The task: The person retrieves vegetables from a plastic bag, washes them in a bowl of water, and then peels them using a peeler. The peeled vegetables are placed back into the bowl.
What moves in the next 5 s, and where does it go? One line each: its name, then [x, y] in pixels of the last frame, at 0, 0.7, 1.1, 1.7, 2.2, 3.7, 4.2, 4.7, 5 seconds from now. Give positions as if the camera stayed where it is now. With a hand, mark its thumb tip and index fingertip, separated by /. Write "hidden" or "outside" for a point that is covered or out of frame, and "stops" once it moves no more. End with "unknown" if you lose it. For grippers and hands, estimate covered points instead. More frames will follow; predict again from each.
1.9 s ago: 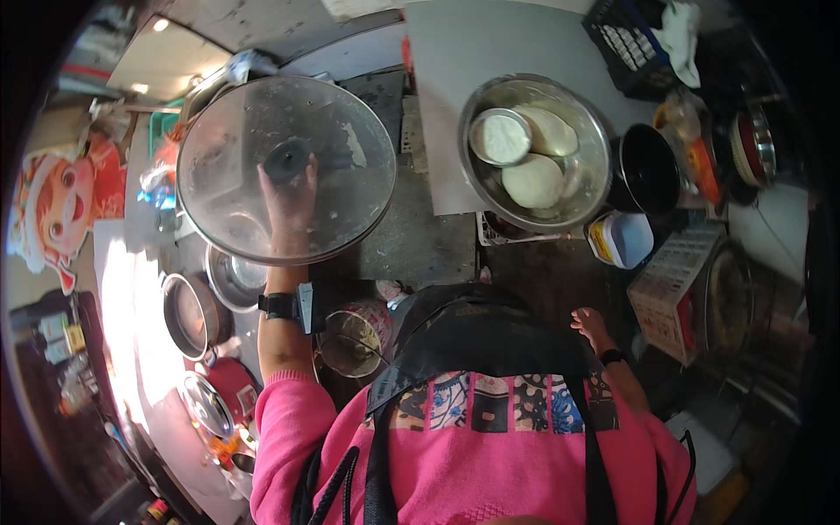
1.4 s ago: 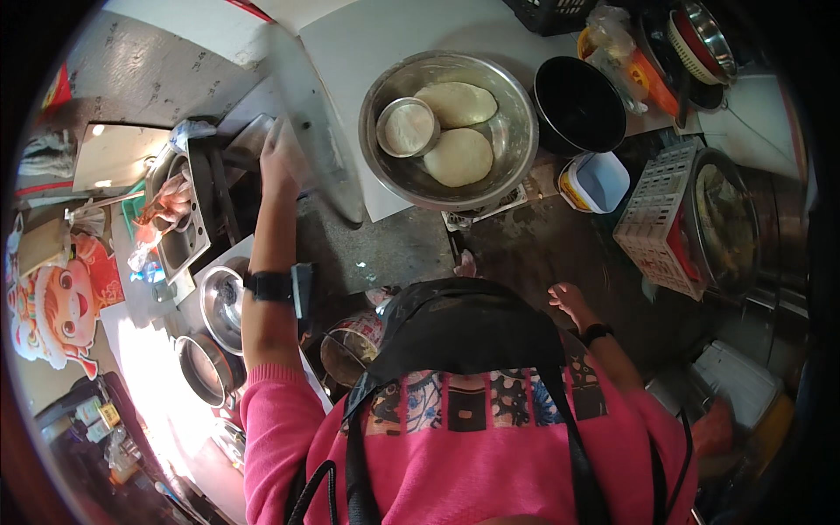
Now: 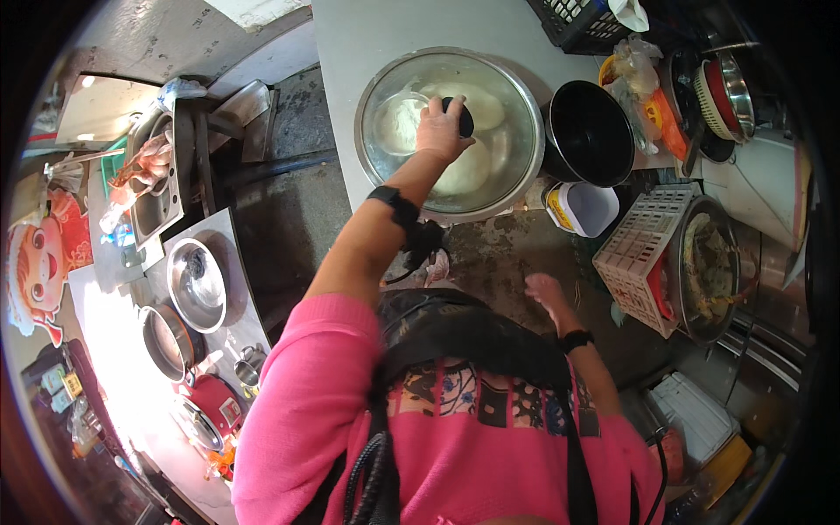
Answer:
glass lid with blue knob: [450, 129] [449, 127] [454, 84] [482, 41] stops
large steel basin with dough and flour bowl: [449, 136] [450, 134] [454, 92] [481, 52] stops
left hand: [473, 139]/[464, 102] [384, 177]/[383, 186] [388, 127]/[387, 134] [394, 214]/[393, 205] [318, 386]/[328, 389] [425, 434]/[425, 431] [403, 431]/[403, 428] [401, 468]/[401, 464] [403, 475]/[402, 472]
right hand: [531, 277]/[526, 281] [498, 190]/[489, 192] [506, 137]/[500, 142] [513, 241]/[519, 232] [488, 206]/[492, 208] [327, 297]/[331, 294] [332, 277]/[337, 275] [326, 357]/[329, 356] [319, 403]/[322, 401]

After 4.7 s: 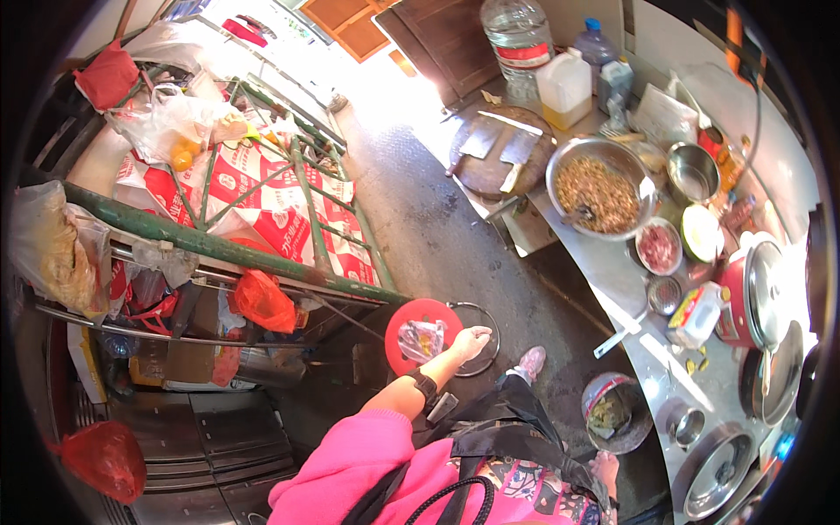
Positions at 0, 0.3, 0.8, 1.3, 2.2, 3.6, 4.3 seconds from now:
metal ladle with pale handle: [766, 367] [766, 367] [766, 367] [766, 367] hidden [758, 361] [757, 347]
left hand: [488, 336]/[490, 332] [480, 316]/[483, 311] [473, 360]/[476, 355] [477, 366]/[480, 362] [466, 342]/[467, 342] [735, 293]/[738, 288] [778, 281]/[783, 274]
right hand: [603, 452]/[600, 454] [613, 391]/[609, 395] [600, 428]/[598, 432] [600, 439]/[596, 443] [605, 429]/[608, 427] [755, 381]/[764, 378] [753, 375]/[761, 368]

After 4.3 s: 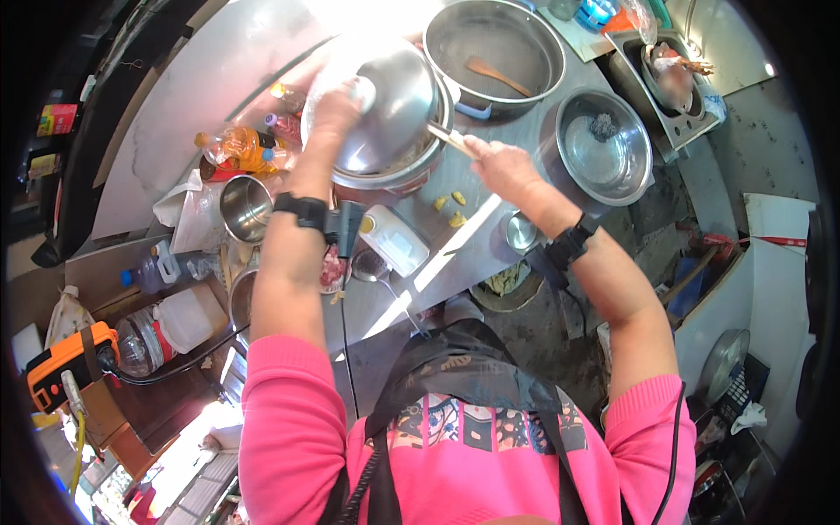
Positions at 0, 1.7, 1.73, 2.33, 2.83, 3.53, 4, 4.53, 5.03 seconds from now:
steel cooker lid with white knob: [371, 105] [321, 245] [321, 245] [323, 240] [325, 242] [336, 241] [335, 268] [340, 264] [342, 262]
metal ladle with pale handle: [444, 135] [406, 142] [406, 142] [457, 143] [431, 148] [417, 141] [432, 140] [428, 164] [444, 144]
left hand: [359, 98]/[354, 80] [306, 268]/[307, 252] [306, 268]/[308, 251] [315, 264]/[315, 241] [312, 264]/[313, 245] [313, 264]/[319, 249] [313, 285]/[323, 266] [315, 282]/[326, 264] [314, 279]/[328, 262]
right hand: [477, 163]/[471, 142] [475, 171]/[447, 143] [481, 171]/[454, 142] [539, 186]/[522, 150] [487, 174]/[477, 148] [462, 159]/[447, 146] [455, 134]/[465, 148] [456, 163]/[451, 177] [486, 174]/[477, 162]

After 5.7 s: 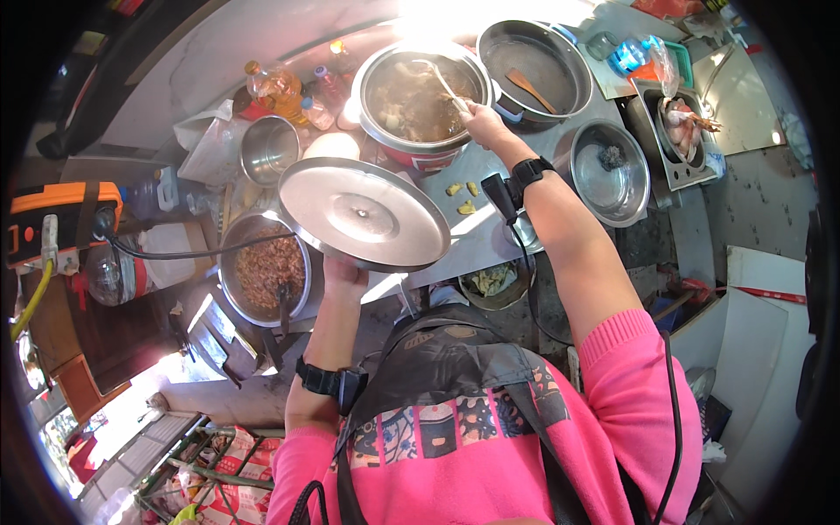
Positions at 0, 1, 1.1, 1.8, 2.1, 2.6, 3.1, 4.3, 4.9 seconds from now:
steel cooker lid with white knob: [364, 214] [363, 203] [364, 203] [362, 215] [358, 216] [348, 188] [362, 85] [423, 94] [420, 93]
metal ladle with pale handle: [448, 89] [478, 79] [478, 78] [478, 102] [473, 111] [485, 105] [492, 101] [484, 139] [489, 150]
left hand: [333, 226]/[345, 218] [332, 216]/[345, 209] [331, 216]/[345, 209] [332, 226]/[343, 218] [329, 227]/[340, 217] [319, 201]/[328, 196] [351, 93]/[345, 86] [424, 85]/[424, 74] [433, 220]/[435, 206]
right hand: [461, 116]/[464, 105] [508, 117]/[509, 97] [503, 111]/[502, 93] [485, 99]/[487, 111] [489, 110]/[488, 125] [517, 121]/[506, 124] [524, 152]/[520, 130] [496, 179]/[493, 143] [511, 187]/[510, 163]

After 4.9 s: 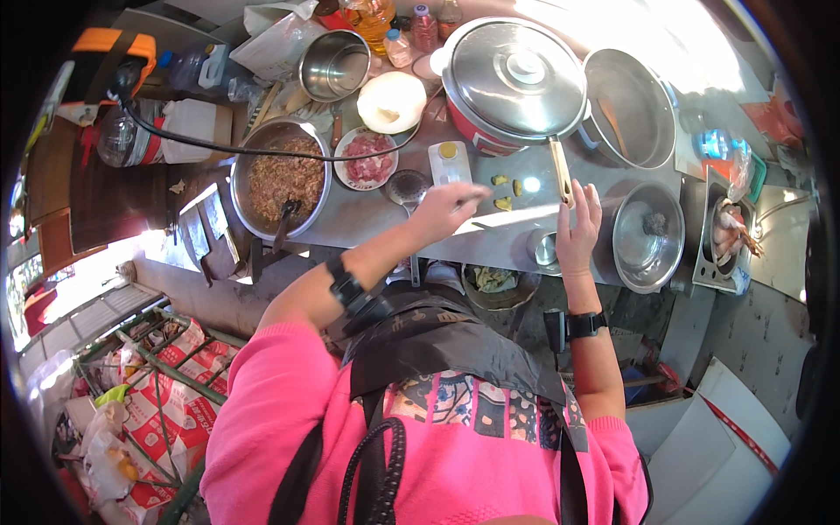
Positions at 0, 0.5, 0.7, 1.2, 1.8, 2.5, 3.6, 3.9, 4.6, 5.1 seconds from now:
wooden grater with green plate: [262, 108] [262, 108] [262, 108] [262, 108] [262, 108] [262, 108] [276, 110] [272, 114] [227, 121] [298, 85]
left hand: [474, 204]/[482, 191] [359, 217]/[355, 224] [357, 230]/[348, 215] [314, 257]/[319, 253] [291, 234]/[317, 235] [288, 204]/[306, 213] [256, 129]/[254, 137] [252, 132]/[251, 136] [218, 159]/[215, 152] [263, 119]/[265, 118]
right hand: [563, 208]/[574, 186] [486, 265]/[491, 260] [480, 268]/[483, 252] [422, 287]/[426, 277] [410, 279]/[411, 271] [425, 295]/[429, 287] [342, 230]/[346, 225] [308, 192]/[310, 188] [280, 162]/[285, 157] [330, 118]/[329, 127]

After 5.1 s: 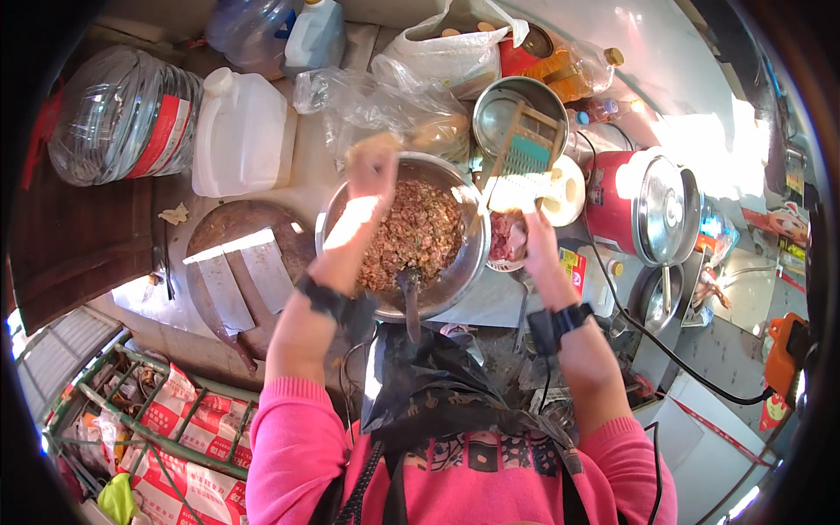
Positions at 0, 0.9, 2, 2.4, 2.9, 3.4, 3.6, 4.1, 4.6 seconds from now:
wooden grater with green plate: [524, 157] [518, 127] [512, 131] stops
white bag of condiment bottles: [444, 55] [452, 57] [448, 66] [425, 39] [406, 31] [408, 34] [408, 34] [408, 34] hidden
clear plastic bag of vegetables: [400, 125] [400, 125] [400, 125] [400, 125] [400, 125] [400, 125] [402, 119] [402, 122] [402, 105]
left hand: [394, 154]/[382, 148] [417, 45]/[406, 49] [382, 96]/[381, 84] [364, 17]/[357, 17] [341, 3]/outside [400, 103]/[390, 90] [372, 110]/[365, 108] [387, 119]/[377, 110] [363, 78]/[363, 69]
right hand: [524, 204]/[515, 211] [489, 145]/[497, 111] [494, 58]/[494, 74] [494, 27]/[488, 41] [476, 20]/[461, 33] [456, 98]/[451, 100] [432, 142]/[439, 124] [396, 145]/[417, 95] [421, 72]/[422, 59]

